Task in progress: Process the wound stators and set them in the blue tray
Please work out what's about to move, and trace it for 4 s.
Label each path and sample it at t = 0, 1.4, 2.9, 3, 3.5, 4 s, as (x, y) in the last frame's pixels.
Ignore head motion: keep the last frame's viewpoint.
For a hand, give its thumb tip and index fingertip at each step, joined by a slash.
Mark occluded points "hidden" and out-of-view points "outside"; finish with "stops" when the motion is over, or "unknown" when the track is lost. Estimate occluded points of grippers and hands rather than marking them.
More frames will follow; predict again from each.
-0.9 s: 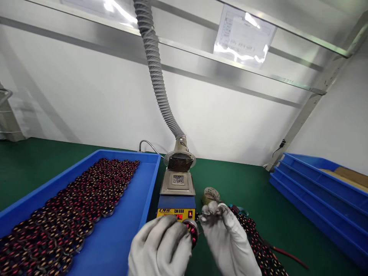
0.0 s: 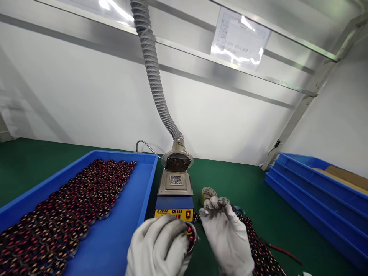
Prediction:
wound stator with red and copper coils: (189, 236) (188, 233) (183, 234) (184, 231) (181, 233) (187, 232)
left hand: (180, 232)/(184, 238) (194, 251)/(194, 219) (166, 215)/(164, 215) (174, 229)/(176, 218) (179, 226)/(180, 207) (180, 222)/(178, 210)
right hand: (224, 206)/(220, 207) (187, 208)/(180, 210) (194, 225)/(181, 219) (195, 222)/(183, 216) (175, 243)/(190, 229) (184, 234)/(192, 232)

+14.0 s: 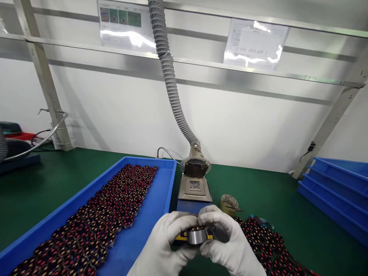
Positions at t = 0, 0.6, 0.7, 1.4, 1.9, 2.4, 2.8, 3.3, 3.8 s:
wound stator with red and copper coils: (197, 235) (193, 228) (192, 228) (183, 233) (187, 233) (188, 232) (190, 230) (181, 235) (191, 233)
left hand: (198, 246)/(200, 223) (187, 233)/(194, 214) (192, 235)/(196, 215) (187, 231)/(191, 227) (178, 217)/(178, 220) (184, 220)/(184, 225) (179, 229)/(183, 229) (177, 213)/(181, 211) (178, 214)/(173, 210)
right hand: (197, 251)/(199, 224) (196, 228)/(190, 210) (193, 226)/(190, 210) (191, 226)/(182, 215) (193, 225)/(187, 217) (198, 223)/(187, 219) (197, 227)/(191, 213) (184, 238)/(189, 237) (185, 237)/(198, 235)

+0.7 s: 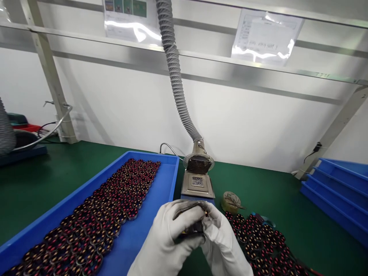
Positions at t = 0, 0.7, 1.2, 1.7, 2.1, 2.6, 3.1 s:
wound stator with red and copper coils: (198, 223) (190, 227) (193, 227) (195, 227) (197, 225) (187, 229) (197, 227)
left hand: (198, 230)/(202, 211) (193, 226)/(197, 222) (185, 212)/(185, 215) (190, 215)/(191, 219) (185, 223)/(190, 223) (184, 208)/(187, 206) (184, 209)/(179, 204)
right hand: (199, 221)/(196, 206) (198, 221)/(188, 210) (200, 220)/(192, 212) (205, 218)/(193, 214) (204, 222)/(197, 208) (189, 233)/(195, 231) (190, 231)/(205, 230)

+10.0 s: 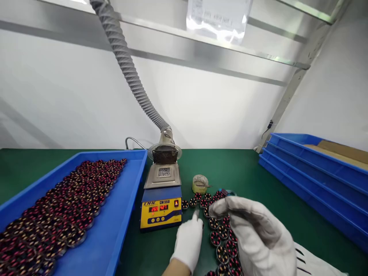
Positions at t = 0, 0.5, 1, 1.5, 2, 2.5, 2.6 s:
wound stator with red and copper coils: hidden (159, 203) (146, 221) (148, 210) (138, 219) (132, 226) (137, 222)
left hand: (194, 226)/(199, 222) (159, 215)/(144, 188) (146, 224)/(153, 207) (136, 221)/(145, 205) (113, 212)/(120, 211) (121, 213)/(120, 216) (116, 208)/(116, 204)
right hand: (234, 212)/(230, 201) (159, 212)/(157, 195) (145, 221)/(148, 216) (147, 216)/(154, 196) (146, 218)/(141, 203) (144, 218)/(142, 208) (144, 219)/(141, 206)

